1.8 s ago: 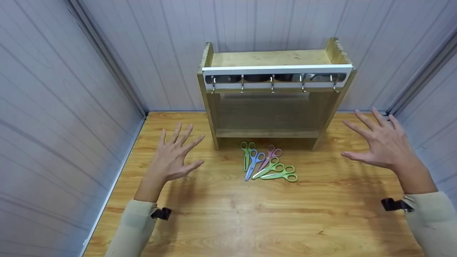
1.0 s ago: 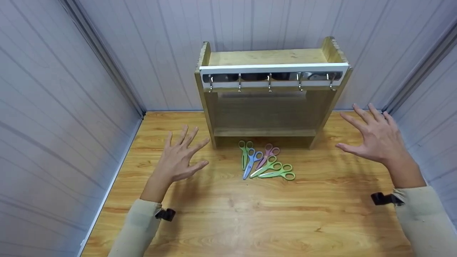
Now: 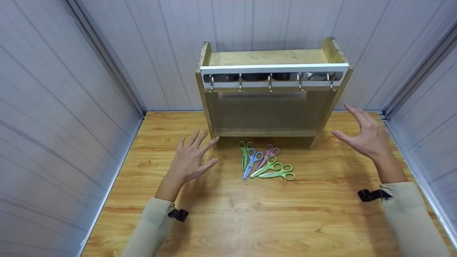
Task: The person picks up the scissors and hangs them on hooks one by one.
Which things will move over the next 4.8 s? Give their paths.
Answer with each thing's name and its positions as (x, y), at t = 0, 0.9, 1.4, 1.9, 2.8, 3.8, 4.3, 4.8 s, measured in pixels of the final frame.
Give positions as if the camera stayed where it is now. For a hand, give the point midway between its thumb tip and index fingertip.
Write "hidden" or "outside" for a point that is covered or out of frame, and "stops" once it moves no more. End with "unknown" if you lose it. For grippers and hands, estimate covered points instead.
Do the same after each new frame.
left hand: (216, 148) (227, 147) (232, 148) (236, 150) (241, 157) (245, 165) stops
right hand: (337, 118) (330, 109) (328, 107) (324, 106) stops

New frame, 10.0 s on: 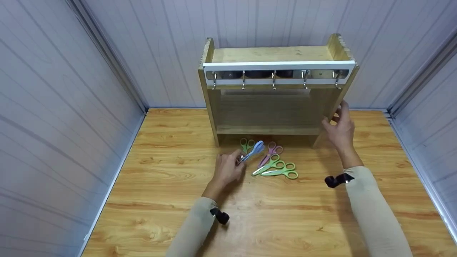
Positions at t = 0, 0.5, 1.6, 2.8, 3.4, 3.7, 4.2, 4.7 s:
blue scissors: (252, 153) (251, 149) (247, 144) (237, 132) (232, 127) (228, 124) (224, 119) (219, 114)
left hand: (242, 158) (241, 155) (238, 150) (227, 139) (222, 135) (219, 132) (215, 128) (210, 123)

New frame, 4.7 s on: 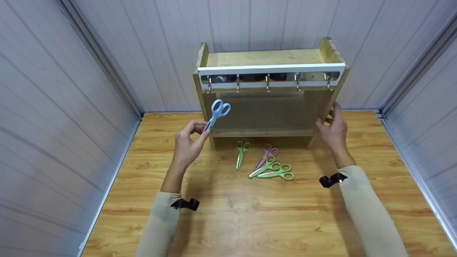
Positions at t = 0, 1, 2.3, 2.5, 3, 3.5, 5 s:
blue scissors: (214, 118) (211, 110) (210, 108) (210, 108) stops

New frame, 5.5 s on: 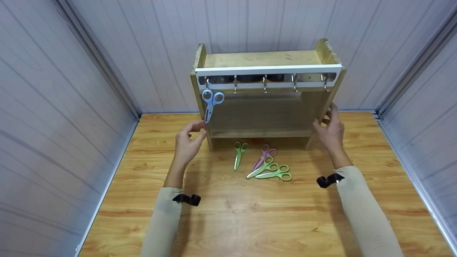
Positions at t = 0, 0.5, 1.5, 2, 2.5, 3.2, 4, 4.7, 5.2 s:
left hand: (203, 126) (205, 129) (213, 138) (218, 141) (222, 142) (226, 146) (231, 152) (234, 157) (233, 159)

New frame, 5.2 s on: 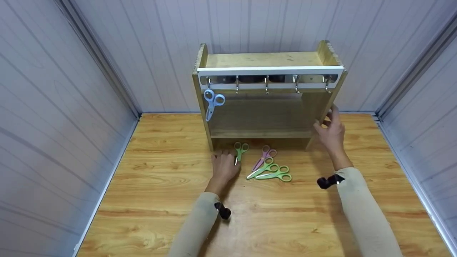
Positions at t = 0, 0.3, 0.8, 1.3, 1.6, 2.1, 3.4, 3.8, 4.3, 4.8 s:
green scissors: (240, 154) (240, 154) (240, 154) (243, 152) (244, 152) (247, 155) stops

